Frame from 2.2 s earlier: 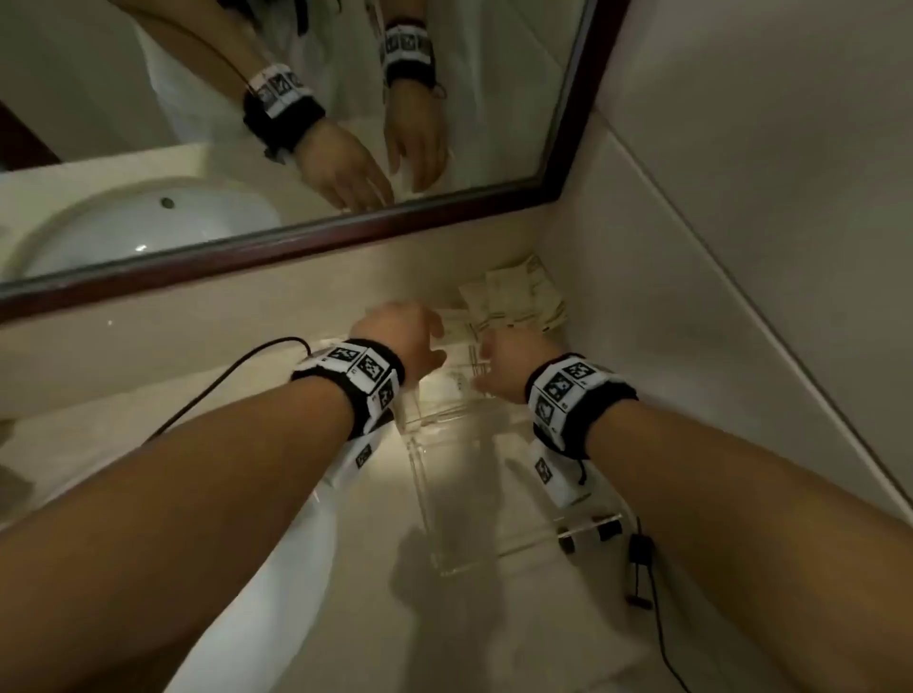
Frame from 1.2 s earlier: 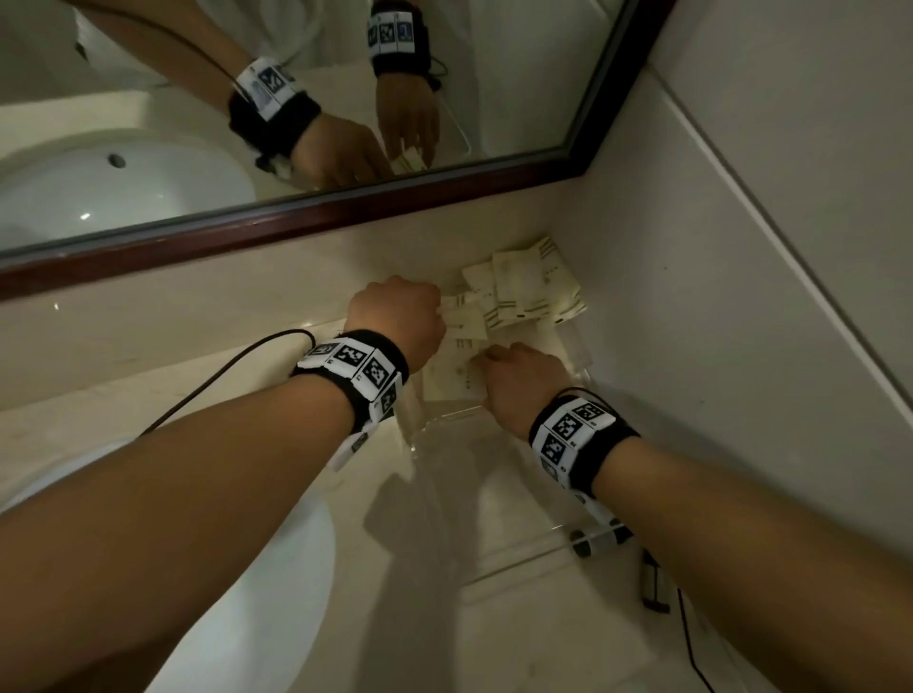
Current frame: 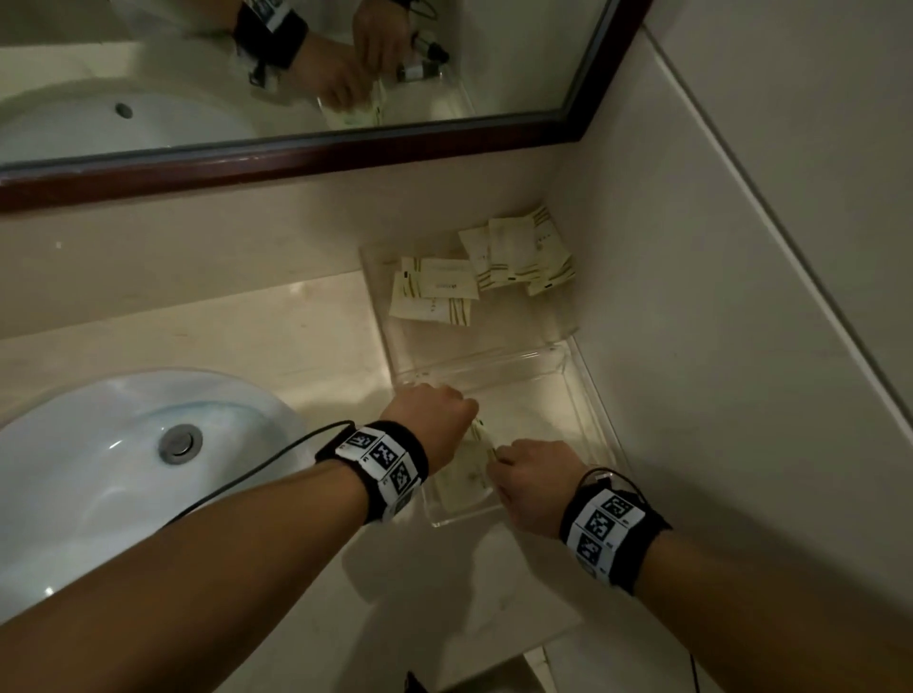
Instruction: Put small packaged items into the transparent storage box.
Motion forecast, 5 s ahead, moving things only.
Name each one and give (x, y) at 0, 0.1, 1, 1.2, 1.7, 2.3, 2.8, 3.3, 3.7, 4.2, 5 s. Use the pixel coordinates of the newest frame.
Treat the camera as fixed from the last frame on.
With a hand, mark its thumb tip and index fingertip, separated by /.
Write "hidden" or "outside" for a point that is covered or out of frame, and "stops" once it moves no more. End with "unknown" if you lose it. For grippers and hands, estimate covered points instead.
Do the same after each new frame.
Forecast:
small cream sachet: (476, 434) (476, 435) (454, 419) stops
small cream sachet: (441, 277) (441, 277) (441, 277) (441, 277) (456, 275) (444, 249) (443, 249) (491, 297) (536, 371) (543, 390) (520, 404)
small cream sachet: (428, 306) (428, 306) (428, 306) (428, 306) (428, 306) (431, 290) (460, 327) (489, 363) (532, 422) (534, 446) (535, 450)
left hand: (444, 421)/(453, 420) (444, 425)/(454, 421) (478, 371)/(465, 377) (448, 310)/(442, 298) (442, 295)/(435, 269) (428, 250)/(421, 260) (425, 250)/(420, 260) (467, 301)/(462, 305) (513, 380)/(507, 383) (517, 398)/(503, 401) (534, 311)/(527, 322)
right hand: (521, 526)/(514, 504) (523, 532)/(514, 506) (478, 446)/(495, 450) (479, 385)/(491, 388) (471, 326)/(479, 327) (447, 308)/(442, 290) (448, 289)/(438, 279) (522, 385)/(522, 367) (560, 429)/(556, 414) (566, 453)/(557, 440) (550, 393)/(551, 398)

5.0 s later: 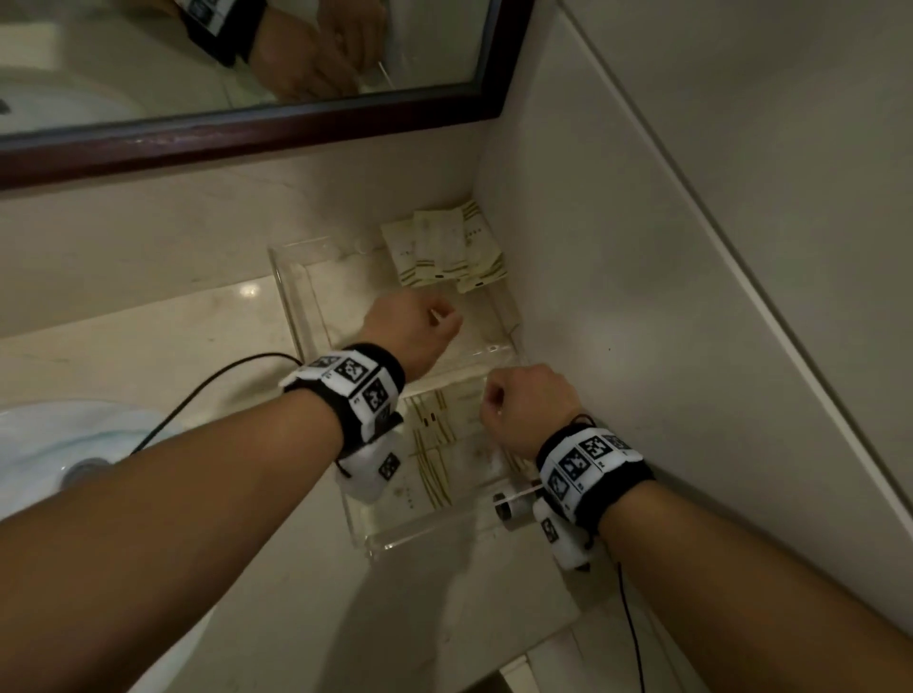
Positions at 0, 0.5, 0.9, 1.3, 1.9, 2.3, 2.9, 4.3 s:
small cream sachet: (439, 243) (446, 244) (441, 246) (380, 213) (345, 223) (387, 230) (451, 309) (520, 409)
small cream sachet: (401, 251) (401, 251) (401, 251) (401, 251) (401, 248) (421, 341) (477, 465) hidden
left hand: (460, 309)/(455, 321) (445, 291)/(444, 240) (440, 246)/(429, 244) (372, 216)/(371, 225) (339, 223)/(341, 227) (382, 227)/(385, 231) (439, 318)/(440, 316) (519, 421)/(497, 407)
right hand: (485, 397)/(489, 402) (474, 308)/(476, 311) (465, 282)/(470, 283) (399, 274)/(434, 259) (419, 266)/(421, 268) (445, 369)/(449, 367) (510, 476)/(505, 476) (529, 442)/(517, 444)

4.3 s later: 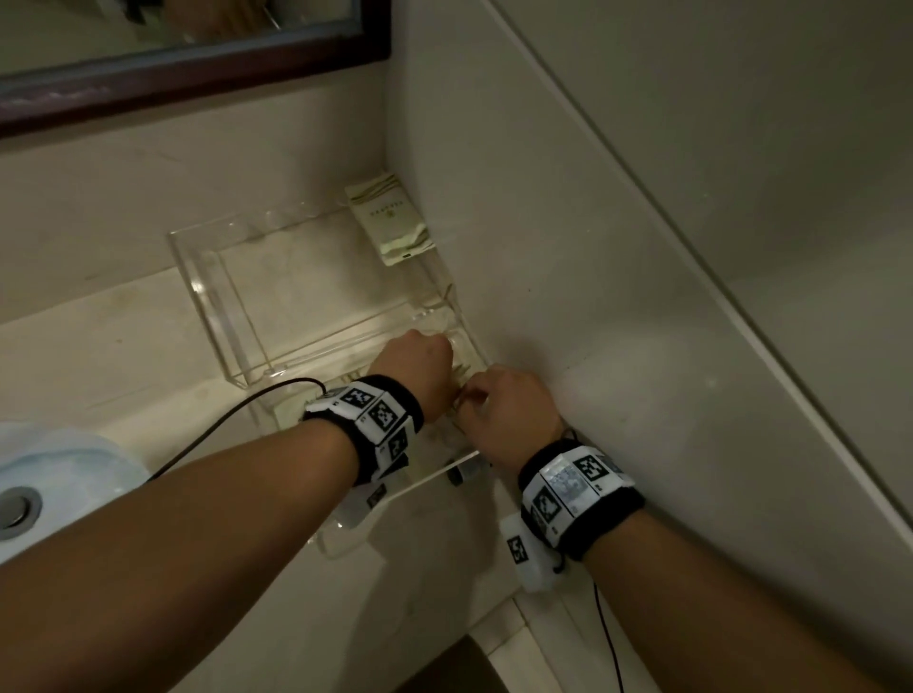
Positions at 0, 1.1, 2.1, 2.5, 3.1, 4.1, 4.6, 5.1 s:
small cream sachet: (459, 370) (417, 365) hidden hidden hidden hidden hidden hidden
small cream sachet: (389, 219) (403, 214) (357, 184) (331, 201) (314, 236) (351, 417) (338, 398) (326, 406)
small cream sachet: hidden hidden (383, 220) (375, 216) (375, 225) (408, 377) (347, 479) (327, 478)
left hand: (460, 383)/(437, 372) (399, 239)/(393, 217) (328, 193)/(330, 204) (299, 209)/(296, 216) (291, 243)/(291, 252) (297, 412)/(307, 430) (266, 406)/(280, 412) (267, 391)/(303, 391)
right hand: (467, 400)/(459, 406) (452, 378)/(452, 387) (392, 258)/(400, 256) (386, 243)/(401, 230) (400, 233)/(411, 239) (442, 399)/(450, 409) (392, 471)/(398, 480) (401, 479)/(392, 489)

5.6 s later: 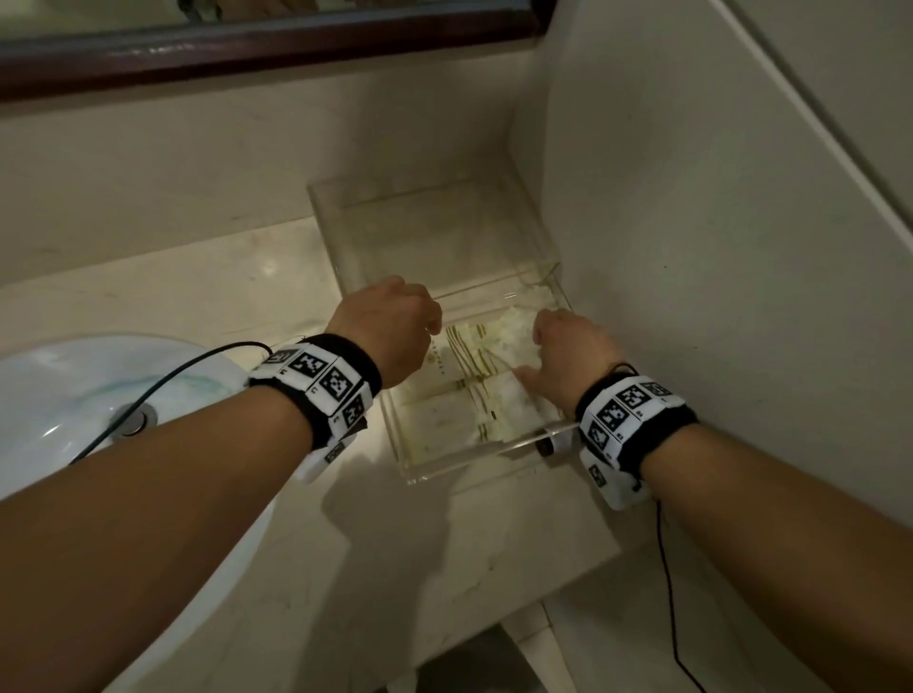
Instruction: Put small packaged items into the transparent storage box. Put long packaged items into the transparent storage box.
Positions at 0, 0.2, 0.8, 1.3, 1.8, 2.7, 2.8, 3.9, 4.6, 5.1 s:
long cream striped packet: hidden hidden hidden outside outside outside outside outside (474, 318) (494, 357)
long narrow cream packet: hidden hidden hidden outside outside outside outside outside (545, 370) (540, 407)
left hand: (419, 321)/(440, 326) (425, 316)/(446, 319) (395, 307)/(410, 306) (225, 313)/(253, 305) outside outside outside outside (459, 320)/(442, 349) (494, 353)/(488, 353)
right hand: (515, 367)/(537, 340) (512, 370)/(536, 331) (529, 347)/(511, 325) (377, 339)/(374, 328) outside outside outside outside (539, 381)/(524, 432) (534, 419)/(524, 436)

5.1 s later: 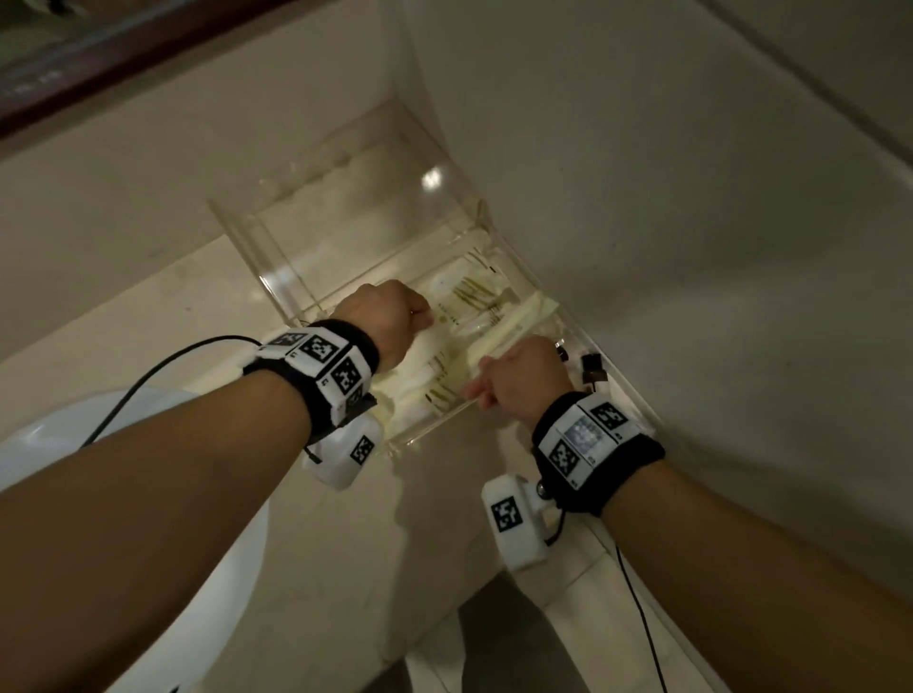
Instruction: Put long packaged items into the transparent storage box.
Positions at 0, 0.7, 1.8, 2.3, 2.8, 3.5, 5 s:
long cream striped packet: (439, 314) (443, 336) hidden hidden hidden hidden hidden
long narrow cream packet: (492, 350) (466, 370) hidden hidden hidden hidden hidden
left hand: (431, 311)/(430, 312) (437, 334)/(431, 329) (67, 415)/(66, 418) outside outside outside outside
right hand: (490, 364)/(484, 383) (454, 382)/(459, 412) (97, 427)/(129, 446) outside outside outside outside/(13, 389)

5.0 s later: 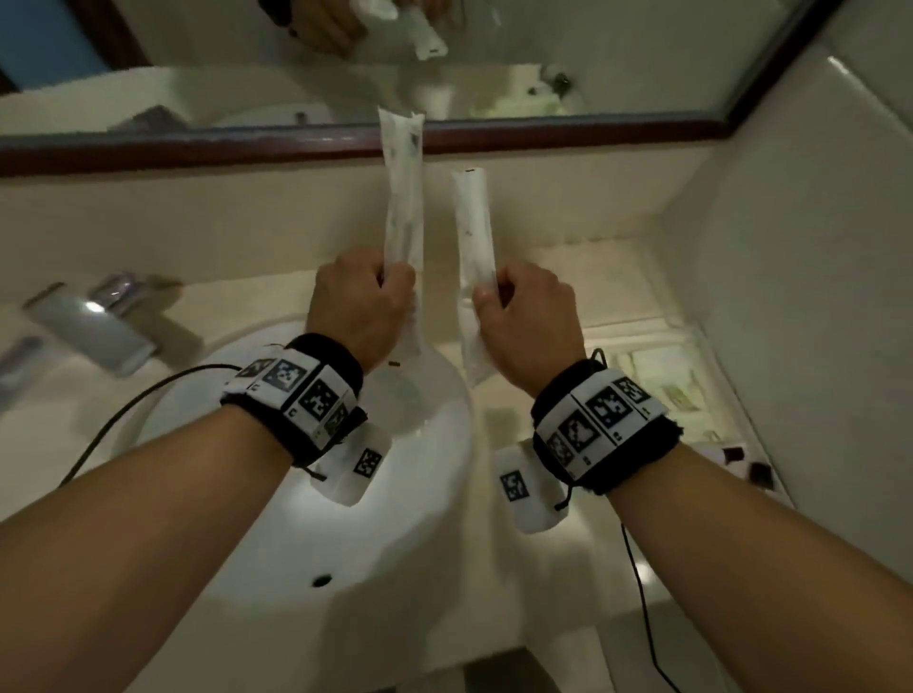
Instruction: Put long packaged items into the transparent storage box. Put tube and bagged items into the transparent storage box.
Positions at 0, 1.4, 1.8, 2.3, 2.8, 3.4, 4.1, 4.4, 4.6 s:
long white wrapped packet: (402, 236) (627, 344) (627, 346) (629, 344) (629, 344) (629, 344) hidden hidden hidden
long white wrapped packet: (475, 272) (643, 372) (639, 368) (629, 364) (634, 363) (634, 363) hidden hidden hidden
left hand: (404, 267)/(388, 305) (620, 329)/(616, 335) (624, 340)/(606, 347) (622, 342)/(605, 348) (621, 328)/(603, 332) (362, 299)/(357, 320) outside outside outside
right hand: (481, 280)/(491, 302) (630, 376)/(635, 393) (622, 373)/(624, 392) (614, 375)/(614, 388) (623, 364)/(616, 382) (408, 321)/(413, 349) outside outside outside

